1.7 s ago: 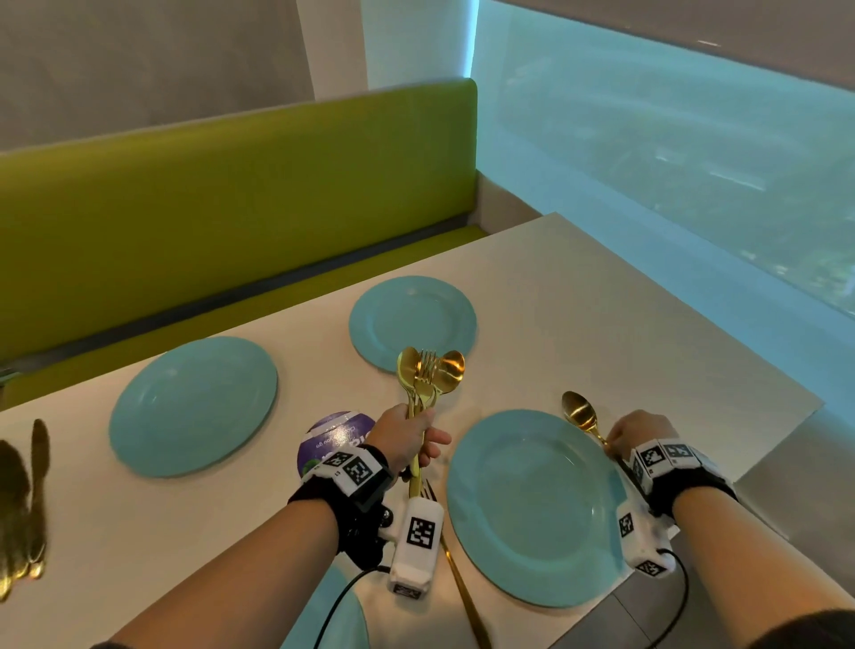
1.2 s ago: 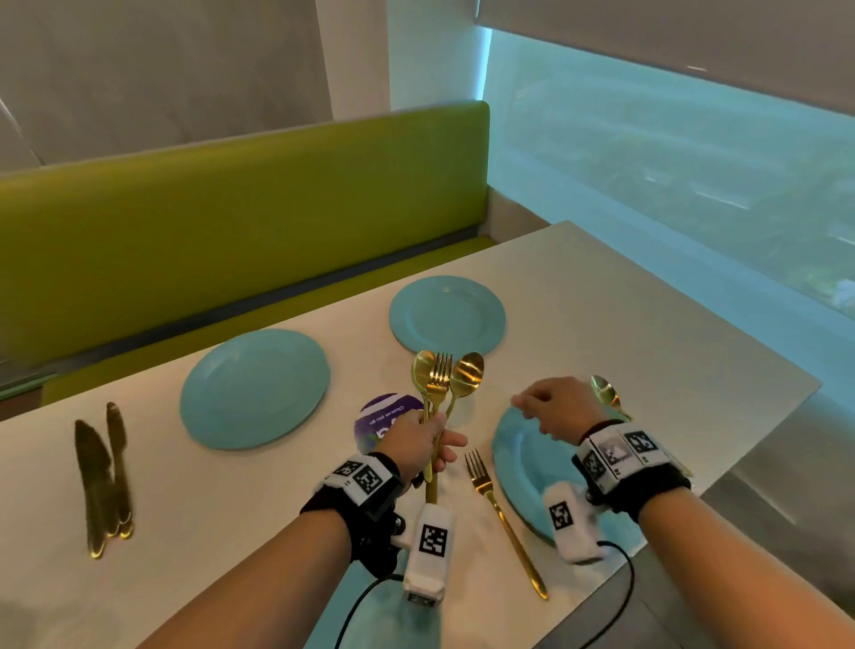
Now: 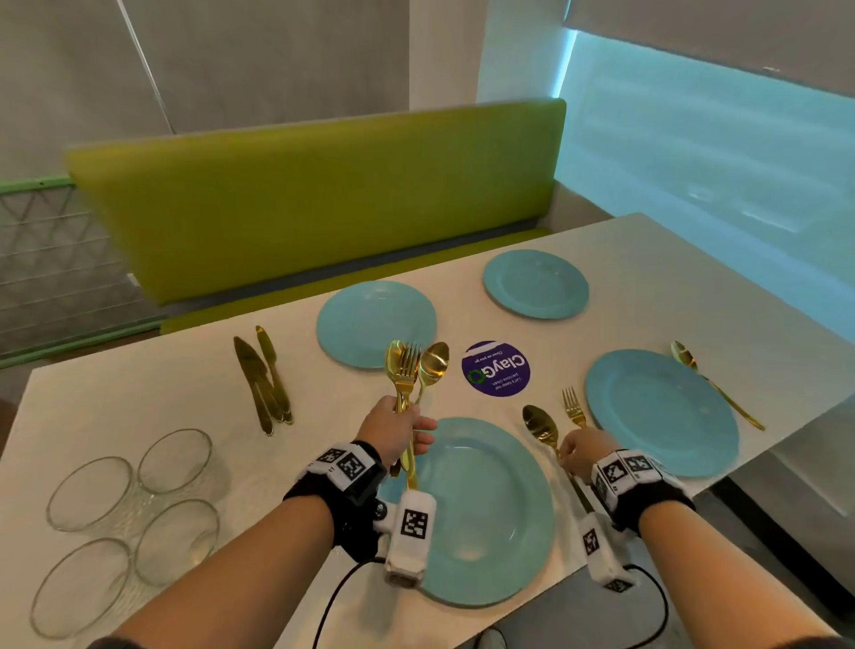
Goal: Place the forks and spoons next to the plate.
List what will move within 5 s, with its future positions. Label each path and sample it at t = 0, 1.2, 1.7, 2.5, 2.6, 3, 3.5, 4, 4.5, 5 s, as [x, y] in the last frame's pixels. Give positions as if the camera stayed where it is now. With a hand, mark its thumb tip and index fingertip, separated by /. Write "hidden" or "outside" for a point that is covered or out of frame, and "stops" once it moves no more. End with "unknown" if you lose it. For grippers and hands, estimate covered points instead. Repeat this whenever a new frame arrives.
bunch of gold forks and spoons: [407, 385] [353, 430] [306, 458] [249, 464] [243, 465] [237, 459] [285, 395] [348, 293] [341, 279] [340, 281]
gold spoon: [564, 462] [546, 465] stops
gold fork: hidden [362, 433] [326, 456] [384, 535] [384, 534] [383, 531] [370, 533] [370, 533] hidden hidden
gold spoon: hidden hidden hidden hidden hidden [260, 463] [329, 405] [396, 339] [457, 307] [435, 303]
left hand: [414, 400]/[419, 406] [376, 472]/[357, 459] [329, 499]/[318, 485] [274, 488]/[267, 480] [267, 490]/[261, 482] [258, 477]/[259, 473] [307, 409]/[312, 419] [361, 308]/[364, 312] [350, 289]/[357, 293] [346, 295]/[354, 292]
right hand: [561, 453]/[564, 458] [346, 452]/[368, 475] [315, 484]/[327, 506] [362, 538]/[383, 523] [368, 532]/[386, 517] [368, 531]/[385, 519] [345, 399]/[335, 386] [421, 326]/[416, 332] [456, 311]/[464, 311] [433, 305]/[438, 308]

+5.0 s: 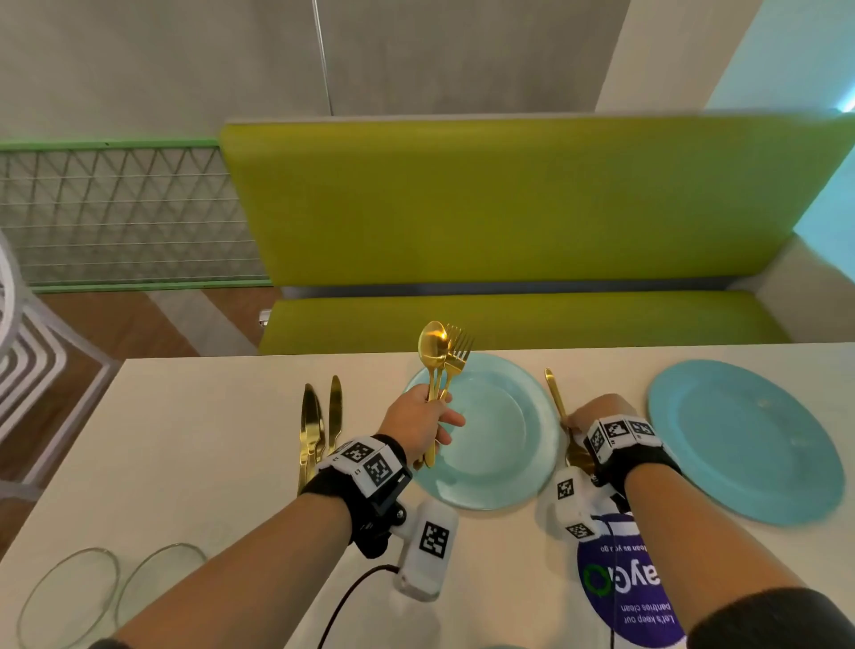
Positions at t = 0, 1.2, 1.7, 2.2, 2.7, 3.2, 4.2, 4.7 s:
bunch of gold forks and spoons: [438, 375] [397, 365] [289, 347] [270, 361] [320, 364] hidden hidden hidden
gold fork: hidden [440, 428] [380, 440] [374, 414] [382, 417] stops
gold fork: hidden hidden hidden hidden [340, 364] [510, 435] [622, 404] [625, 401]
gold spoon: hidden hidden hidden hidden [251, 373] [445, 447] [573, 351] [580, 352]
left hand: [440, 398]/[452, 394] [403, 390]/[413, 395] [292, 370]/[306, 373] [272, 383]/[288, 384] [310, 383]/[327, 394] [459, 430]/[469, 456] [533, 363]/[543, 370] [542, 366]/[549, 372]
right hand: [560, 424]/[566, 423] [461, 415]/[455, 420] [388, 433]/[389, 444] [379, 421]/[372, 431] [348, 381]/[353, 364] [478, 447]/[469, 439] [647, 413]/[648, 425] [629, 384]/[621, 385]

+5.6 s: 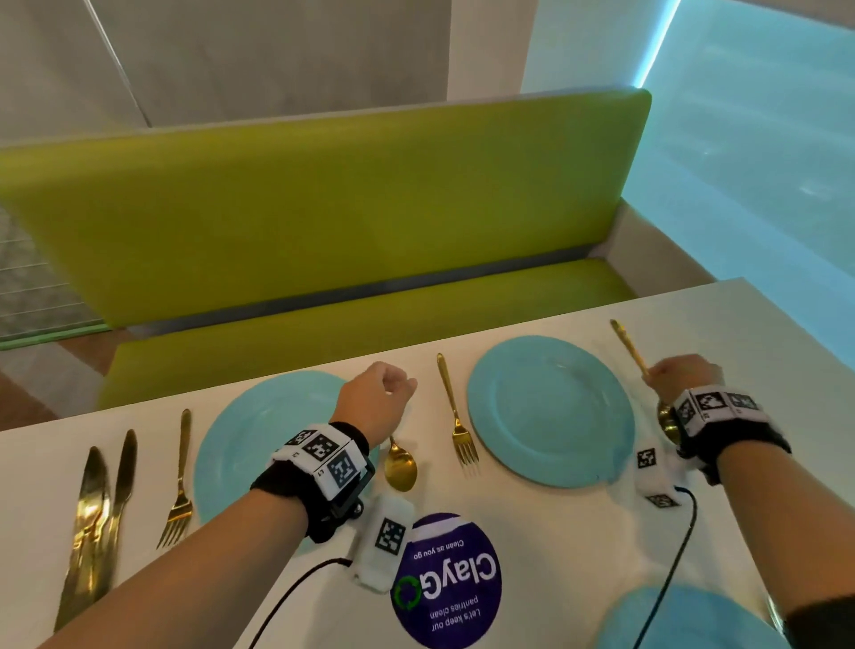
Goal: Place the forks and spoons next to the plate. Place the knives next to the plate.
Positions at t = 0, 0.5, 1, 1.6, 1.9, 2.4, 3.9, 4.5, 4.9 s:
gold spoon: [648, 377] [639, 392] [623, 374] [618, 381] stops
bunch of gold knives: [96, 533] [96, 533] [96, 533] [96, 533] [96, 533] [88, 517] outside outside outside
left hand: [412, 372]/[403, 372] [434, 384]/[434, 386] [422, 383]/[424, 385] [234, 426]/[242, 432] outside outside outside outside outside
right hand: [647, 375]/[652, 381] [643, 410]/[649, 411] [629, 367]/[643, 384] [368, 352]/[368, 379] [114, 513]/[136, 522] [56, 577]/[113, 541] outside outside/[120, 619] [93, 644]/[126, 621]

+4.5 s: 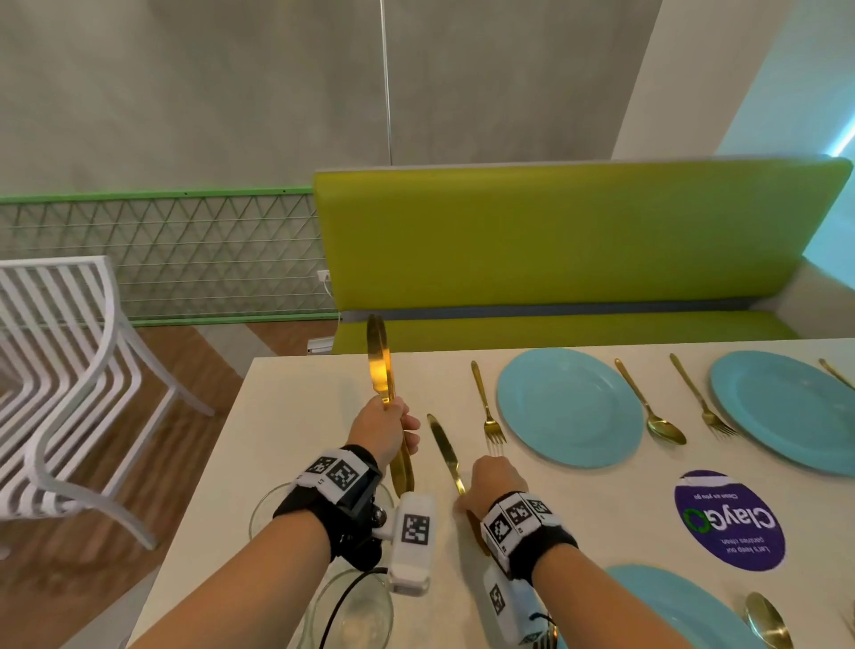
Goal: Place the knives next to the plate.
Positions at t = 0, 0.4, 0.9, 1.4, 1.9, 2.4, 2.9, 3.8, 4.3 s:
bunch of gold knives: [387, 404] [397, 405] [422, 365] [519, 333] [548, 352] [551, 351] [549, 357] [637, 486] [697, 590]
gold knife: [456, 475] [460, 478] [580, 430] [794, 369] [721, 392] [679, 387] [674, 381] [689, 411] [689, 411]
gold knife: hidden hidden hidden hidden hidden hidden hidden [612, 461] [772, 584]
left hand: [395, 397]/[407, 409] [404, 399]/[417, 411] [431, 361]/[446, 369] [530, 326]/[548, 335] [558, 345]/[573, 351] [557, 342]/[573, 349] [556, 348]/[571, 355] [647, 508]/[674, 520] [713, 601]/[745, 617]
right hand: [459, 498]/[474, 486] [467, 495]/[476, 489] [581, 441]/[581, 462] [803, 357]/[791, 398] [712, 386]/[719, 382] [680, 393]/[692, 393] [680, 389]/[690, 391] [649, 521]/[635, 513] outside

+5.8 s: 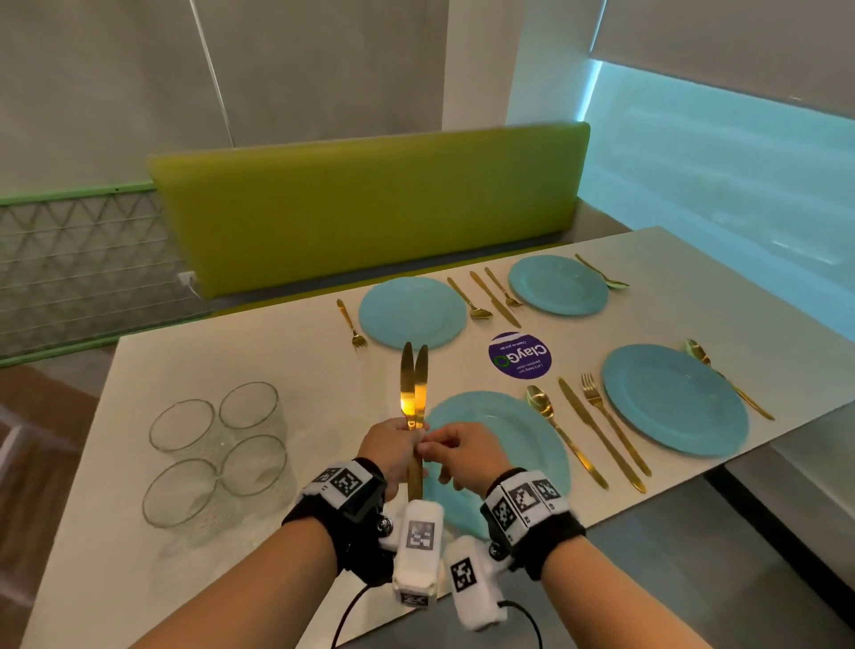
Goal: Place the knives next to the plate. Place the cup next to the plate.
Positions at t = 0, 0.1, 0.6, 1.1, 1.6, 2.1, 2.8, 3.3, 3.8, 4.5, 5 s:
bunch of gold knives: [414, 419] [395, 429] hidden hidden hidden hidden hidden hidden hidden hidden hidden
gold knife: [421, 419] [406, 432] [401, 504] [397, 501] [387, 482] stops
gold knife: [409, 419] [391, 430] [307, 440] [307, 441] [301, 392] [331, 348] [335, 335] [335, 330] [338, 337] stops
left hand: [422, 428]/[431, 427] [403, 444]/[417, 445] [314, 441]/[324, 444] [311, 439]/[317, 443] [285, 386]/[285, 376] [287, 329]/[280, 266] [242, 306]/[236, 290] [245, 315]/[241, 302] [163, 375]/[167, 350] [191, 473]/[183, 416] [202, 467]/[196, 416]
right hand: [418, 444]/[416, 450] [399, 462]/[398, 469] [393, 514]/[404, 513] [380, 488]/[394, 499] [291, 385]/[288, 379] [305, 339]/[308, 341] [334, 324]/[342, 318] [333, 322]/[342, 324] [281, 430]/[274, 384] [256, 453]/[246, 394] [259, 448]/[251, 399]

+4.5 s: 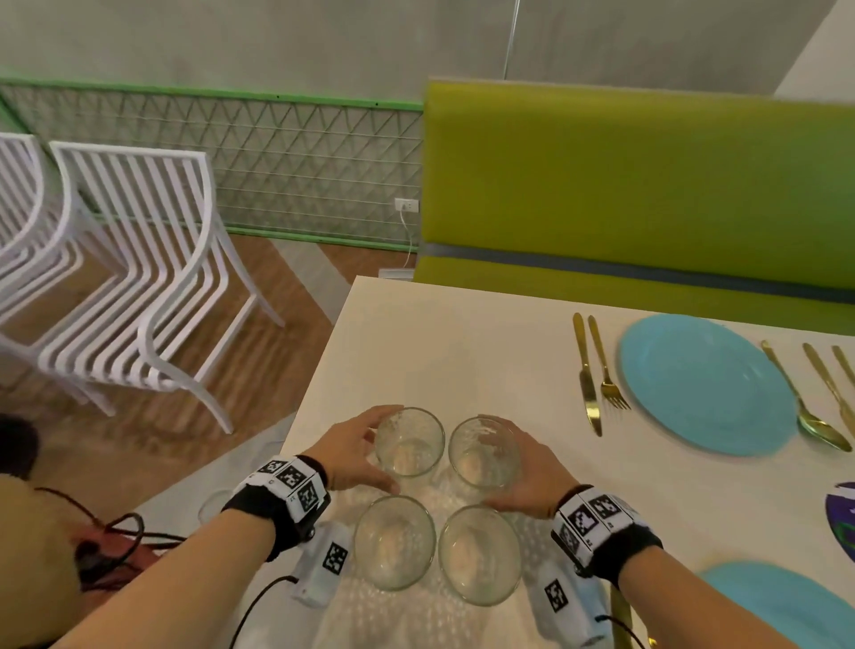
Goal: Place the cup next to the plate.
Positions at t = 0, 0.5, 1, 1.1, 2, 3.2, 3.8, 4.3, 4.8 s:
clear drinking glass: [484, 455] [485, 452] [534, 436] [567, 433] [682, 486] hidden [687, 473] stops
clear drinking glass: [407, 446] [412, 441] [395, 413] [394, 387] [626, 399] outside outside outside outside
left hand: [400, 492]/[404, 411] [410, 486]/[415, 415] [397, 463]/[405, 387] [395, 438]/[400, 359] [645, 464]/[613, 361] outside outside outside/[854, 491] outside/[770, 609]
right hand: [471, 505]/[477, 419] [475, 498]/[476, 422] [521, 485]/[530, 412] [545, 484]/[562, 415] [650, 522]/[690, 482] outside outside outside outside

